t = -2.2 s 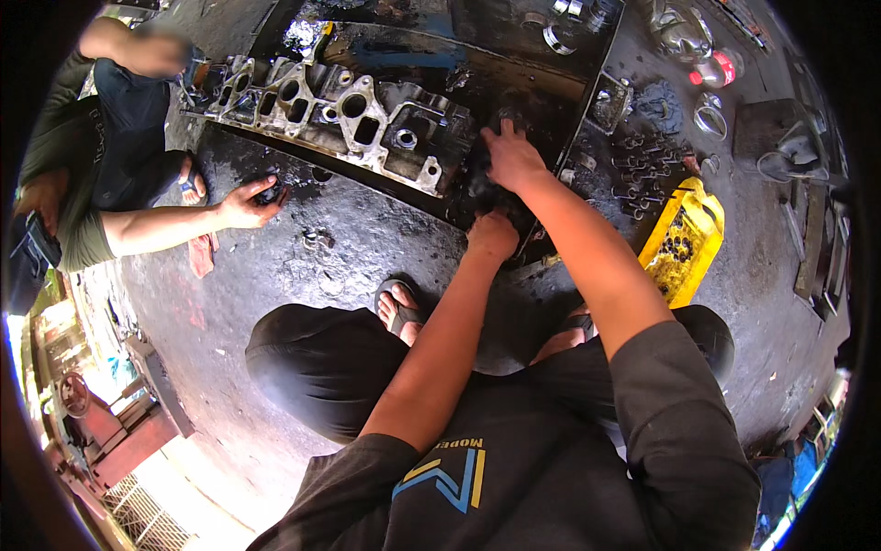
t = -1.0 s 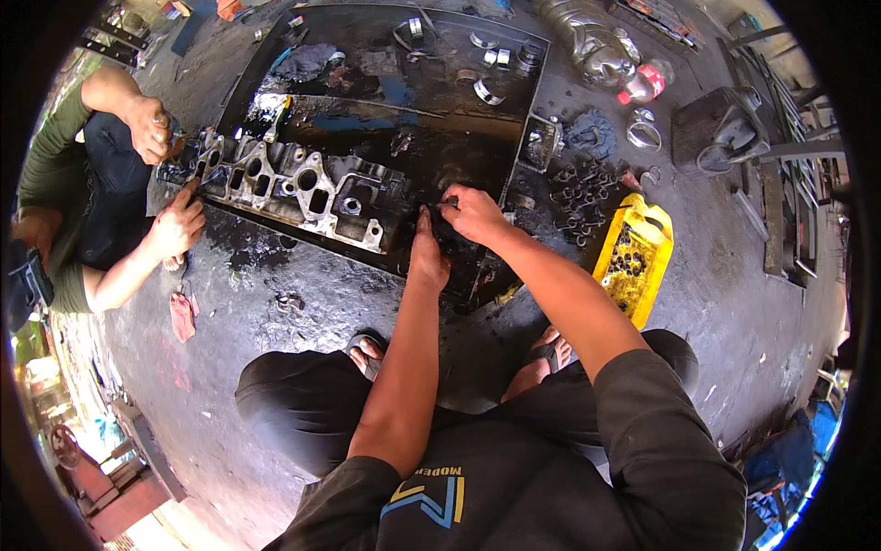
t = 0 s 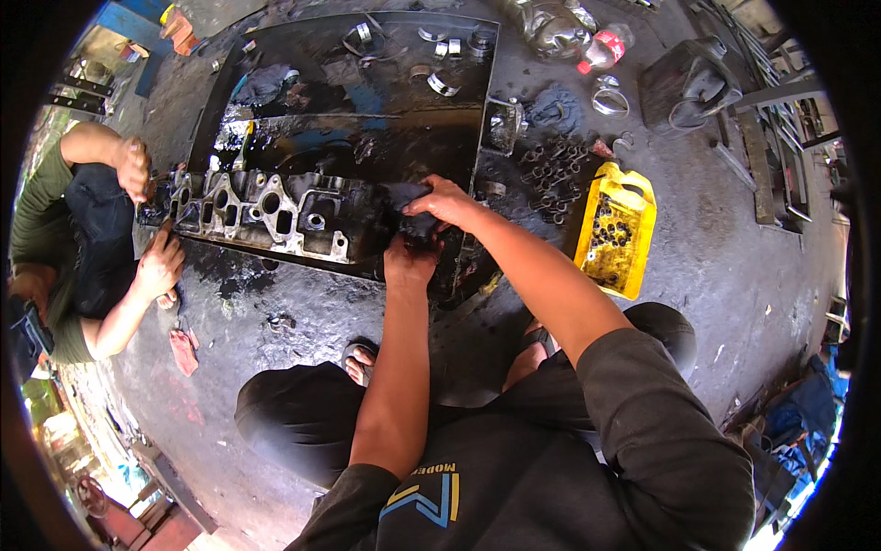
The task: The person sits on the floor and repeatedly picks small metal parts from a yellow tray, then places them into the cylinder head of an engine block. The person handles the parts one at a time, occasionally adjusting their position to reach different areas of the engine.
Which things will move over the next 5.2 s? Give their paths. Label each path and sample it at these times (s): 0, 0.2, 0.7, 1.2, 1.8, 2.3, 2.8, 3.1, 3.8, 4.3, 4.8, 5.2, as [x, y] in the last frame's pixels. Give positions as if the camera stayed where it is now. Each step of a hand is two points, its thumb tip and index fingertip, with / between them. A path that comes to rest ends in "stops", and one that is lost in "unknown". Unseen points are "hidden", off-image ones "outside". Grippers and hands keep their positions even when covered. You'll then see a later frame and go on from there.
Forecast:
dark oily rag: [406, 201] [407, 201] [421, 213] [423, 220] [442, 199] stops
small dark valve spring: hidden hidden hidden hidden [415, 230] [437, 143] [621, 166] [600, 173] hidden hidden hidden hidden
left hand: [399, 227]/[412, 210] [398, 221]/[409, 203] [399, 226]/[407, 219] [410, 229]/[414, 227] [400, 230]/[407, 226] [397, 223]/[407, 219] [409, 228]/[419, 228] [410, 231]/[420, 232] [418, 234]/[423, 235] stops
right hand: [408, 210]/[419, 192] [395, 194]/[405, 183] [408, 215]/[407, 208] [404, 218]/[411, 208] [423, 189]/[429, 178] [440, 145]/[432, 124] [620, 174]/[621, 160] [598, 182]/[596, 168] [631, 180]/[631, 175] [598, 226]/[599, 212] [622, 218]/[620, 218] [595, 211]/[597, 209]

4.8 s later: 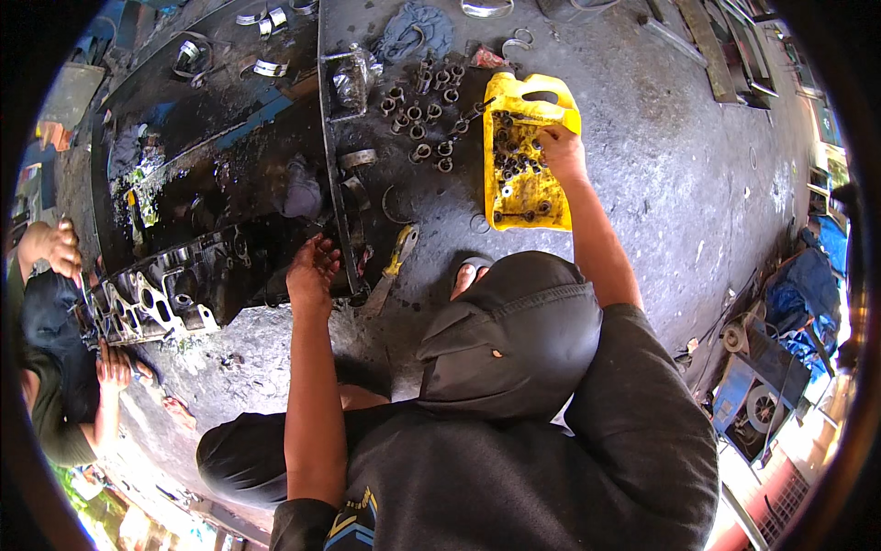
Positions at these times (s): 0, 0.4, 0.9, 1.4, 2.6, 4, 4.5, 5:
handful of oily valve springs: hidden hidden hidden hidden [389, 192] [362, 244] [374, 243] [335, 259]
left hand: [309, 243]/[318, 237] [304, 244]/[316, 236] [303, 243]/[314, 237] [300, 242]/[311, 236] [379, 161]/[391, 177] [349, 221]/[363, 227] [362, 223]/[378, 224] [315, 247]/[332, 240]
right hand: [539, 132]/[539, 132] [504, 133]/[506, 128] [508, 125]/[518, 121] [530, 133]/[528, 131] [504, 133]/[506, 130] [499, 150]/[505, 142] [509, 151]/[513, 146] [480, 128]/[483, 125]

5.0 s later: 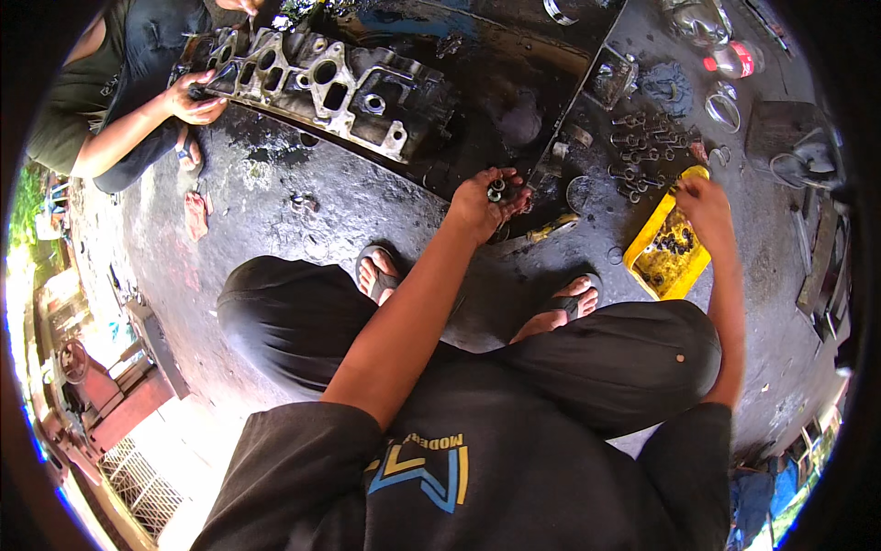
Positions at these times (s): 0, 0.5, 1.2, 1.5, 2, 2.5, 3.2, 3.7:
dark oily rag: [519, 118] [502, 126] [521, 167] [511, 165] [524, 110] [503, 154] [504, 121] [513, 126]
handful of oily valve springs: [501, 191] [480, 172] [506, 163] [502, 169] [495, 179] [484, 177] [494, 167] [483, 165]
left hand: [492, 168]/[512, 175] [469, 152]/[478, 155] [489, 142]/[499, 140] [493, 131]/[513, 126] [486, 152]/[497, 154] [469, 142]/[483, 139] [484, 143]/[493, 141] [471, 144]/[484, 143]
right hand: [679, 195]/[679, 194] [496, 116]/[499, 107] [491, 131]/[497, 135] [486, 120]/[509, 132] [510, 114]/[532, 99] [486, 149]/[504, 124] [491, 129]/[521, 113] [516, 142]/[535, 105]

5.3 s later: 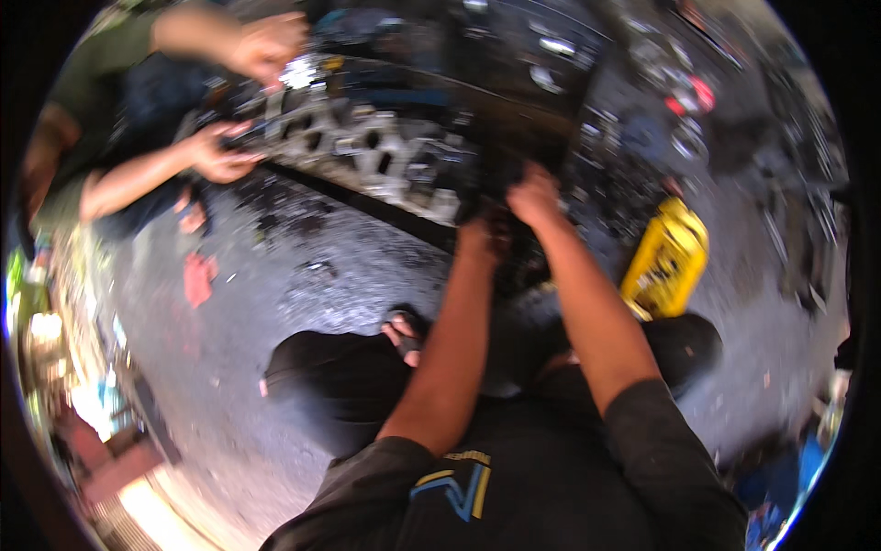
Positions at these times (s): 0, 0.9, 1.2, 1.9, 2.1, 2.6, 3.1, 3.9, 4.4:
handful of oily valve springs: [496, 227] [505, 223] [503, 222] [509, 222] [509, 221] [511, 221] [511, 222] [513, 222] [520, 218]
left hand: [487, 198]/[495, 210] [507, 194]/[517, 201] [499, 192]/[512, 203] [510, 201]/[521, 201] [510, 200]/[522, 199] [512, 199]/[522, 197] [513, 199]/[524, 198] [506, 183]/[522, 194] [520, 193]/[532, 200]
right hand: [510, 195]/[514, 184] [641, 145]/[645, 146] [633, 159]/[633, 159] [629, 161]/[629, 160] [629, 163]/[627, 161] [629, 163]/[625, 161] [630, 157]/[627, 154] [529, 213]/[531, 207] [551, 170]/[554, 162]

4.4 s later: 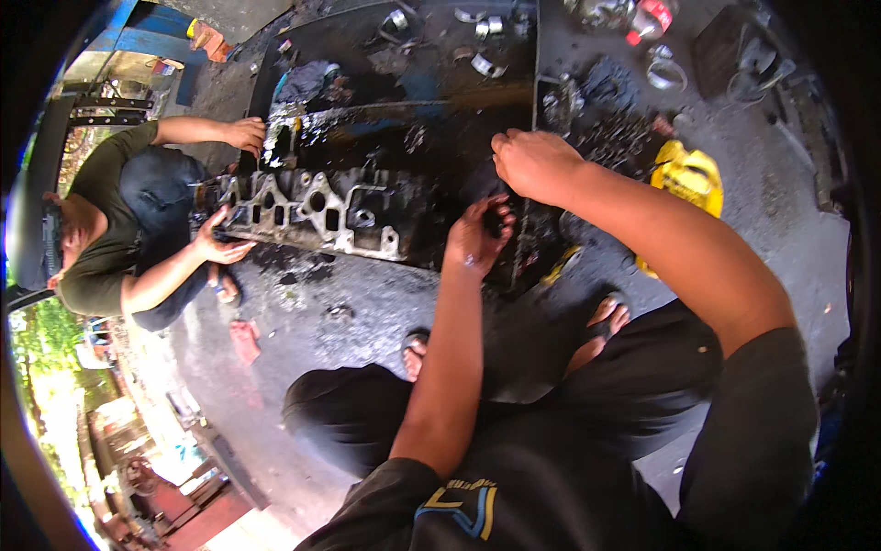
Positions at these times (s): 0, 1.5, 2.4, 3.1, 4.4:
handful of oily valve springs: [493, 220] [496, 227] [502, 202] [497, 212] [515, 211]
left hand: [484, 196]/[501, 198] [492, 206]/[500, 201] [492, 181]/[510, 175] [486, 192]/[502, 192] [508, 191]/[523, 183]
right hand: [502, 163]/[505, 153] [607, 114]/[605, 118] [517, 171]/[516, 168] [634, 120]/[630, 114] [521, 192]/[521, 187]

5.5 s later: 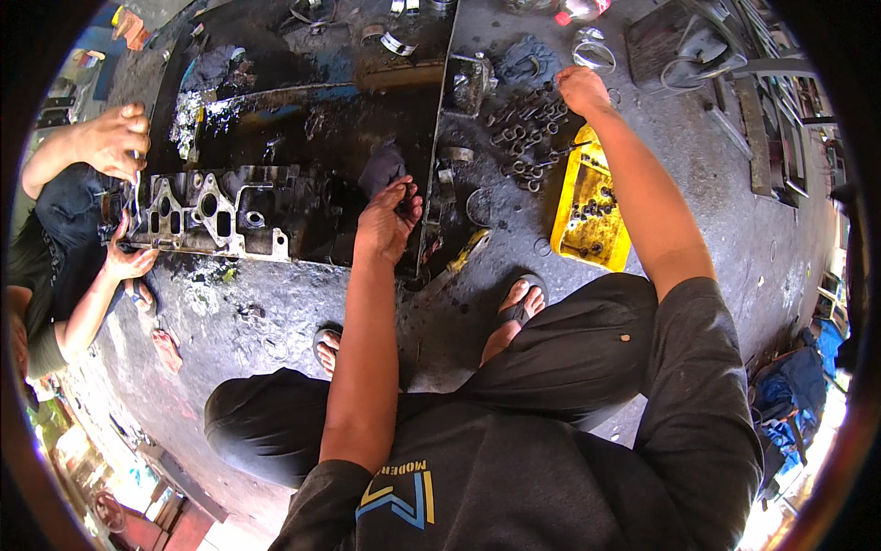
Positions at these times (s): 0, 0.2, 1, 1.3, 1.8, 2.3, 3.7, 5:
left hand: [401, 185]/[407, 180] [401, 175]/[407, 169] [403, 188]/[403, 175] [407, 185]/[405, 175] [402, 180]/[407, 168] [405, 172]/[411, 153] [378, 190]/[384, 188] [374, 204]/[382, 202]
right hand: [562, 74]/[560, 72] [519, 66]/[513, 64] [562, 84]/[564, 83] [562, 96]/[563, 95] [570, 85]/[571, 84] [423, 173]/[416, 163] [616, 192]/[617, 188] [604, 211]/[604, 204]

